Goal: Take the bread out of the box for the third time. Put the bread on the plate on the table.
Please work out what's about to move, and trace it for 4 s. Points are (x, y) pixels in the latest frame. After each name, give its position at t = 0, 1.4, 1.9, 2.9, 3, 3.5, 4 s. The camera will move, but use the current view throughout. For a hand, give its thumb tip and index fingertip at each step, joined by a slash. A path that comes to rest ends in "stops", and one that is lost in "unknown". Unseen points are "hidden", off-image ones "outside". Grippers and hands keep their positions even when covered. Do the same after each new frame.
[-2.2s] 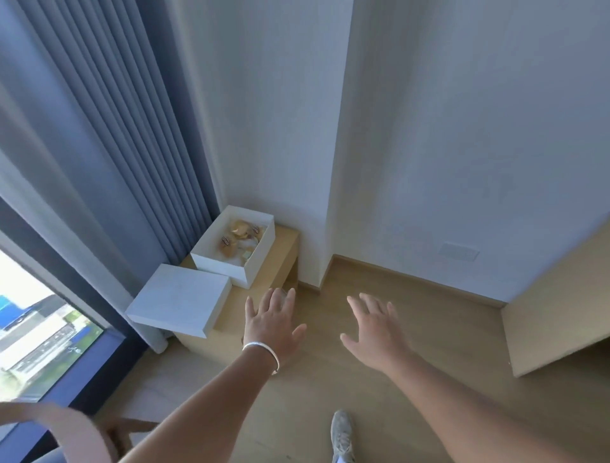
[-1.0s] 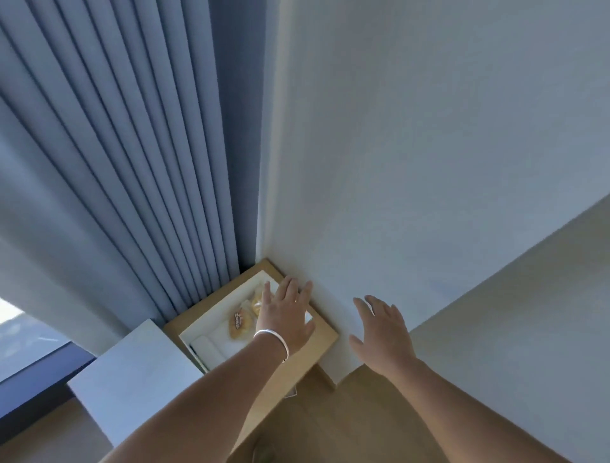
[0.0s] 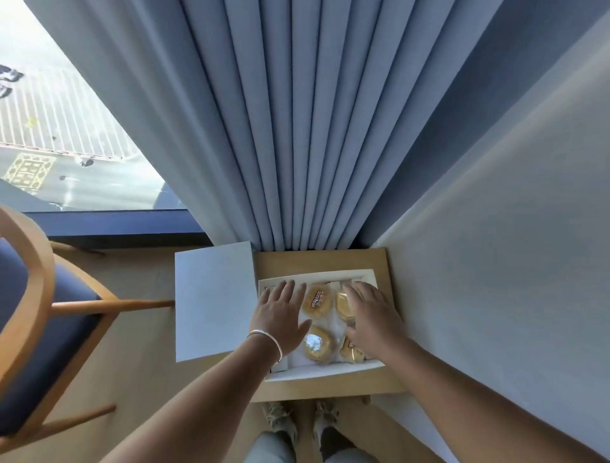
wrapped bread bun: (317, 301) (270, 292) (7, 443) hidden hidden hidden hidden
wrapped yellow bread bun: (344, 304) (319, 285) (73, 368) outside hidden hidden hidden
left hand: (312, 316)/(303, 278) (266, 308)/(263, 262) (29, 461)/outside unknown
right hand: (344, 323)/(344, 280) (317, 304)/(315, 257) (93, 387)/(51, 331) unknown

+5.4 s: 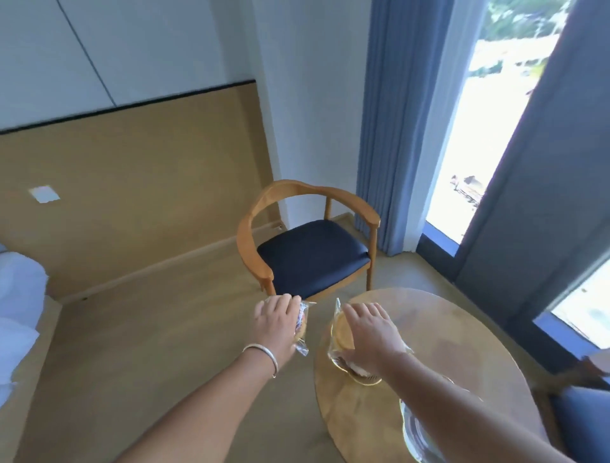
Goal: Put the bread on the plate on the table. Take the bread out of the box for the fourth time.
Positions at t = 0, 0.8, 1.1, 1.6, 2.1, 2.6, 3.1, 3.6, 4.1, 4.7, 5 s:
wrapped bread bun: (301, 325) (437, 397) (427, 427) (422, 431) (442, 426) stops
wrapped yellow bread bun: (342, 331) (471, 457) (434, 456) (434, 450) (455, 452) stops
left hand: (300, 346)/(297, 298) (428, 389)/(450, 371) (417, 411)/(429, 406) (423, 442)/(449, 414) (464, 407)/(496, 381) outside unknown
right hand: (333, 349)/(342, 302) outside/(491, 427) (418, 451)/(448, 441) (423, 445)/(452, 424) (486, 451)/(540, 443) outside unknown

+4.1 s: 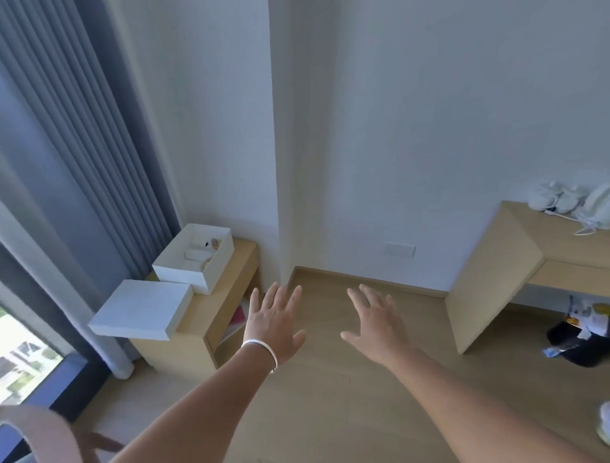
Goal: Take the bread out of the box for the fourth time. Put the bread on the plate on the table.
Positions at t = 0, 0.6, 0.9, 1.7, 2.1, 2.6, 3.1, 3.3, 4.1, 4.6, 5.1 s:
wrapped round bread bun: hidden (210, 264) (210, 264) (210, 264) (210, 264) (210, 264) (214, 262) (206, 257) (126, 281) (228, 354) (276, 406)
wrapped brown bread with dark label: hidden (217, 243) (217, 243) (217, 243) (217, 243) (216, 246) (214, 248) (210, 243) (120, 249) (175, 303) (217, 345)
left hand: (305, 324)/(296, 281) (259, 252)/(250, 225) (258, 228)/(249, 207) (206, 223)/(189, 214) (193, 230)/(175, 225) (204, 262)/(191, 254) (215, 267)/(205, 263) (209, 262)/(198, 258) (139, 281)/(105, 289) (238, 348)/(222, 371) (279, 396)/(280, 431)
right hand: (341, 328)/(351, 284) (282, 244)/(289, 220) (276, 219)/(280, 201) (223, 209)/(215, 196) (204, 217)/(193, 209) (208, 245)/(198, 243) (215, 250)/(208, 248) (212, 244)/(204, 243) (130, 254)/(105, 258) (185, 312)/(147, 336) (230, 351)/(203, 390)

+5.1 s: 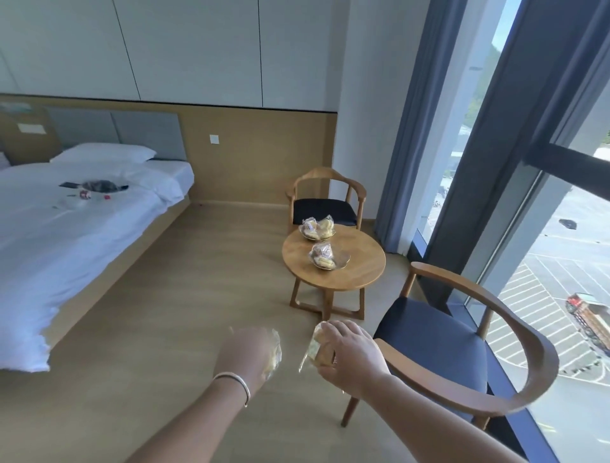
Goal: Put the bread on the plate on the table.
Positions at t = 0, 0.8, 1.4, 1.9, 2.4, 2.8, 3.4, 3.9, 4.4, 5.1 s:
wrapped round bread bun: (271, 352) (245, 298) (251, 247) (237, 222) (227, 203) (248, 186) (306, 184) (340, 201) (337, 219) (341, 257)
wrapped brown bread with dark label: (322, 348) (281, 290) (283, 239) (261, 215) (245, 194) (264, 181) (314, 185) (340, 198) (337, 214) (342, 256)
left hand: (270, 364)/(265, 331) (238, 308)/(238, 287) (244, 251)/(246, 237) (230, 224)/(232, 212) (221, 204)/(223, 194) (243, 186)/(246, 177) (300, 181)/(307, 175) (334, 197)/(346, 192) (331, 213)/(345, 210) (341, 248)/(349, 249)
right hand: (314, 361)/(318, 323) (277, 300)/(280, 276) (280, 245)/(282, 229) (260, 220)/(261, 209) (243, 198)/(246, 188) (261, 185)/(265, 177) (311, 187)/(320, 182) (333, 199)/(349, 197) (330, 214)/(347, 213) (331, 255)/(347, 255)

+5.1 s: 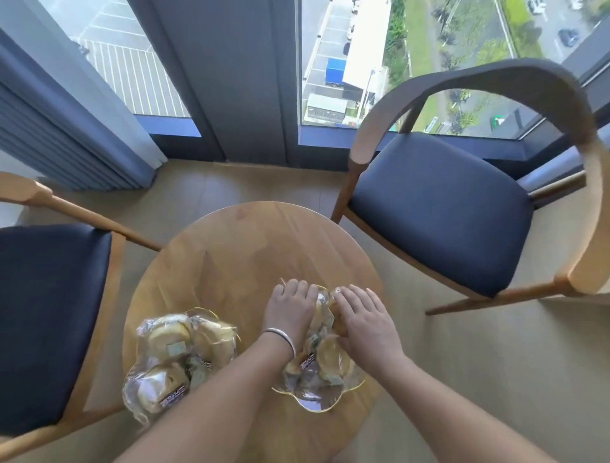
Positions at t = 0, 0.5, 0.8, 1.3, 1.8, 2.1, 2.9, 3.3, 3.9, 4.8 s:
wrapped bread bun: (301, 360) (301, 360) (301, 360) (294, 356) (300, 359) (301, 368) (294, 370) stops
wrapped yellow bread bun: (334, 356) (334, 356) (334, 356) (335, 356) (334, 354) (331, 357) (327, 374) stops
wrapped round bread bun: (317, 310) (302, 315) (302, 315) (302, 315) (302, 315) (302, 315) (301, 321) (296, 319) (291, 322) (291, 322)
wrapped brown bread with dark label: (339, 311) (341, 308) (338, 311) (342, 312) (342, 312) (342, 312) (337, 318) (332, 321) (331, 313) (332, 323)
left hand: (305, 308)/(310, 288) (296, 339)/(292, 295) (294, 337)/(284, 292) (297, 354)/(274, 310) (311, 397)/(304, 345) (312, 393)/(303, 355) (295, 338)/(273, 313) (291, 330)/(281, 307) (251, 370)/(224, 334) (149, 419)/(143, 379)
right hand: (336, 343)/(339, 297) (335, 331)/(349, 289) (336, 328)/(350, 289) (342, 357)/(356, 321) (336, 387)/(331, 344) (348, 379)/(331, 345) (338, 351)/(353, 307) (338, 351)/(343, 314) (297, 358)/(303, 319) (205, 373)/(211, 336)

